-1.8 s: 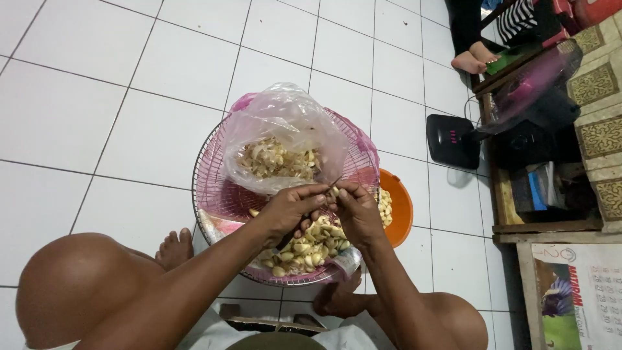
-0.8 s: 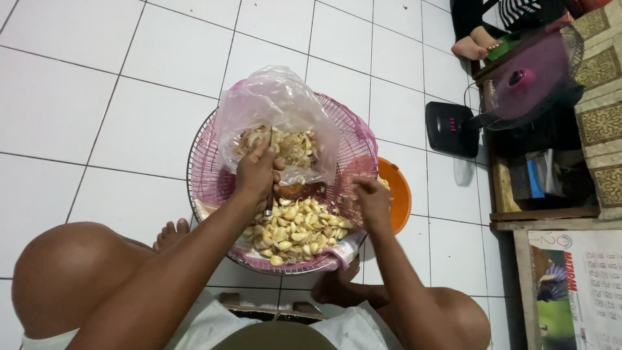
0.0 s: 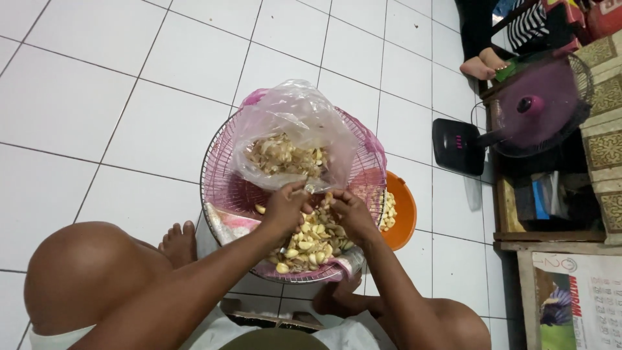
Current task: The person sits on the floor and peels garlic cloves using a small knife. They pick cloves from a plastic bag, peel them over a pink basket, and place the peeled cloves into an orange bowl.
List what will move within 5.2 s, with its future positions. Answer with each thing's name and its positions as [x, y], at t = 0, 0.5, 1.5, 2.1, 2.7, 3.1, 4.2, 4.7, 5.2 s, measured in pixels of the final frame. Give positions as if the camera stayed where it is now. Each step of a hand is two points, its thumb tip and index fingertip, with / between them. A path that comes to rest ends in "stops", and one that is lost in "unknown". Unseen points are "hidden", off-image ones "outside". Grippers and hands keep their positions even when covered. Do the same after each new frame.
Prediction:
small dark knife: [303, 189] [328, 201] [336, 195] [335, 202] [334, 192] [329, 188] [279, 153] [280, 148] [282, 158]
left hand: [302, 192]/[299, 184] [323, 217]/[325, 193] [327, 206]/[332, 192] [332, 215]/[333, 190] [331, 203]/[334, 185] [325, 200]/[327, 183] [281, 156]/[276, 142] [290, 162]/[288, 166] [301, 174]/[285, 148]
right hand: [330, 205]/[327, 196] [329, 203]/[329, 192] [339, 198]/[335, 190] [340, 199]/[340, 190] [338, 202]/[340, 191] [339, 203]/[342, 189] [326, 232]/[316, 227] [322, 231]/[323, 226] [342, 200]/[335, 192]

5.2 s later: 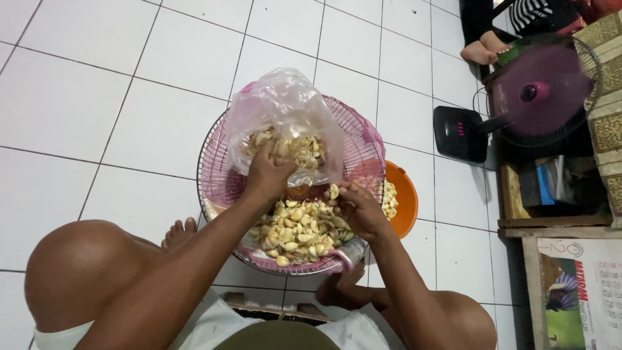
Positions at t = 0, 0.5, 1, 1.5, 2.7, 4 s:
small dark knife: [277, 151] [316, 187] [332, 199] [332, 197] [327, 191] [309, 159]
left hand: [297, 166]/[281, 141] [315, 197]/[310, 179] [327, 211]/[334, 184] [326, 208]/[333, 182] [324, 197]/[332, 184] [303, 173]/[303, 169]
right hand: [340, 191]/[333, 184] [343, 190]/[340, 182] [343, 192]/[341, 183] [341, 191]/[338, 180] [335, 193]/[333, 183] [522, 287]/[535, 282]

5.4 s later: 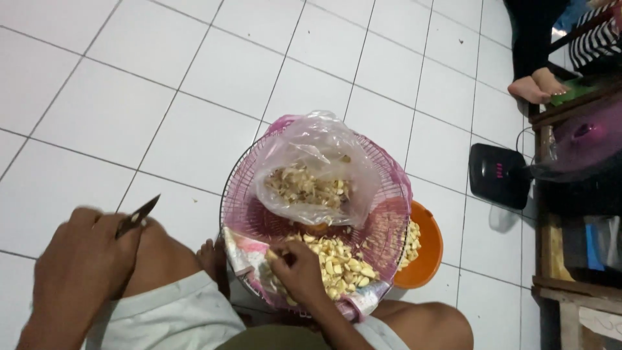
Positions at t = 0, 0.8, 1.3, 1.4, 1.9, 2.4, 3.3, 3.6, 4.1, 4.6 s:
small dark knife: [137, 216] [265, 279] [355, 323] [371, 328] [368, 316] [346, 310] [334, 304] [328, 285] [331, 298] [320, 289]
garlic clove: [272, 255] [320, 272] [354, 283] [361, 299] [357, 297] [338, 294] [329, 283] [335, 283] [333, 293] [329, 287]
left hand: [131, 223]/[135, 225] [281, 348]/[285, 287] [344, 345]/[357, 295] [356, 348]/[371, 305] [353, 333]/[369, 301] [333, 328]/[346, 300] [324, 320]/[337, 290] [319, 301]/[328, 274] [322, 313]/[332, 285] [312, 303]/[322, 278]
right hand: [271, 256]/[271, 250] [353, 289]/[353, 286] [357, 292]/[361, 280] [374, 292]/[365, 272] [368, 288]/[361, 277] [347, 293]/[340, 274] [335, 285]/[337, 271] [334, 292]/[339, 264] [328, 298]/[337, 285] [334, 292]/[335, 280]

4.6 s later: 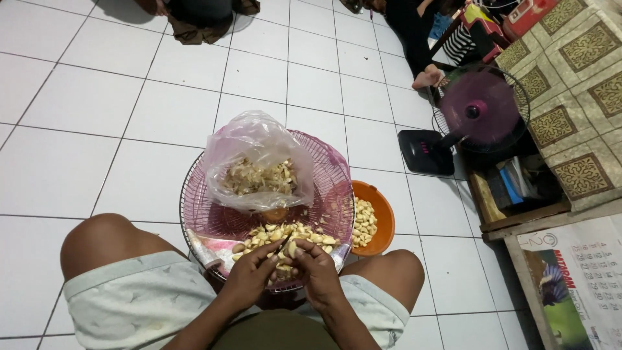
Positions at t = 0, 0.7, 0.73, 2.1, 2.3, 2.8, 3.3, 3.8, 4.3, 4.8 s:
small dark knife: [281, 246] [267, 198] [268, 202] [296, 227] [297, 223] [280, 164] [271, 178] [245, 217] [292, 234] [299, 242]
garlic clove: [292, 249] [302, 243] [302, 243] [302, 228] [300, 226] hidden hidden hidden hidden hidden
left hand: [275, 256]/[282, 239] [270, 213]/[251, 184] [271, 216]/[259, 191] [293, 238]/[301, 219] [290, 236]/[300, 219] [271, 174]/[268, 163] [257, 178]/[256, 173] [244, 240]/[236, 206] [287, 249]/[291, 225] [287, 258]/[293, 234]
right hand: [296, 251]/[296, 243] [307, 248]/[306, 238] [306, 248]/[306, 239] [302, 231]/[298, 223] [301, 226]/[298, 220] [369, 199]/[378, 194] [302, 233]/[297, 223] [277, 230]/[276, 221] [308, 234]/[306, 230] [305, 235]/[299, 233]

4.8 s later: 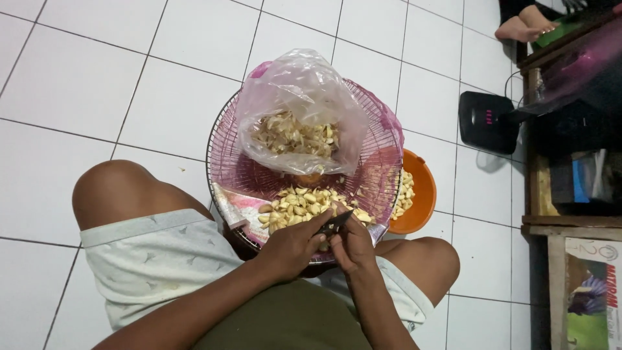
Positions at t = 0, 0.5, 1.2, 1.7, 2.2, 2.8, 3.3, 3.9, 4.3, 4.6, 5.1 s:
small dark knife: [336, 222] [333, 208] [331, 165] [343, 216] [339, 214] [326, 195] [338, 210] [332, 203] [337, 186] [317, 133] [300, 152]
garlic clove: [339, 212] [332, 219] [343, 210] [343, 210] [340, 209] [336, 216] [333, 217] [338, 221] [357, 218] hidden hidden
left hand: [321, 238]/[331, 210] [321, 224]/[328, 204] [325, 183]/[311, 142] [329, 234]/[336, 207] [325, 227]/[335, 206] [321, 207]/[330, 186] [327, 222]/[339, 202] [323, 213]/[334, 194] [328, 200]/[338, 180] [313, 149]/[304, 126] [296, 176]/[299, 145]
right hand: [341, 208]/[334, 204] [335, 214]/[334, 215] [349, 212]/[350, 208] [347, 211]/[351, 214] [342, 212]/[345, 210] [340, 217]/[341, 205] [341, 216]/[343, 205] [343, 230]/[344, 200] [361, 229]/[365, 201] [421, 201]/[437, 185] [317, 195]/[313, 184]

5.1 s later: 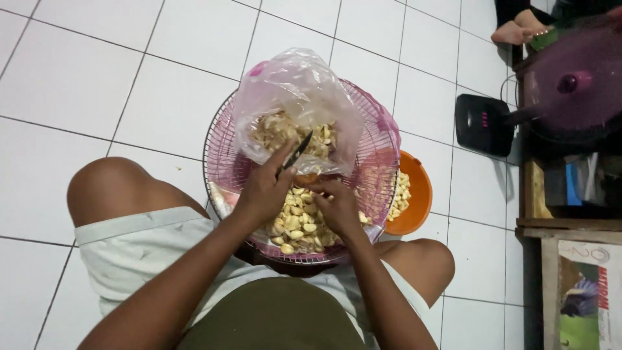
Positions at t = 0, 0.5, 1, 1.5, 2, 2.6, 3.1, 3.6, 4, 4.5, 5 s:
small dark knife: [296, 153] [265, 192] [259, 180] [244, 172] [298, 204] [301, 207] [352, 215] [326, 203] [321, 204] [316, 207] [320, 210]
left hand: [292, 176]/[295, 146] [260, 208]/[266, 184] [258, 200]/[262, 174] [242, 187]/[243, 160] [289, 220]/[299, 191] [289, 220]/[299, 197] [329, 230]/[344, 200] [318, 218]/[324, 190] [310, 218]/[317, 198] [301, 220]/[312, 212] [308, 225]/[318, 210]
right hand: [313, 196]/[309, 185] [295, 196]/[295, 196] [304, 200]/[304, 195] [260, 213]/[261, 204] [298, 198]/[300, 196] [297, 209]/[296, 202] [321, 201]/[325, 195] [323, 208]/[330, 202] [319, 210]/[326, 209] [317, 214]/[325, 204] [323, 213]/[330, 207]

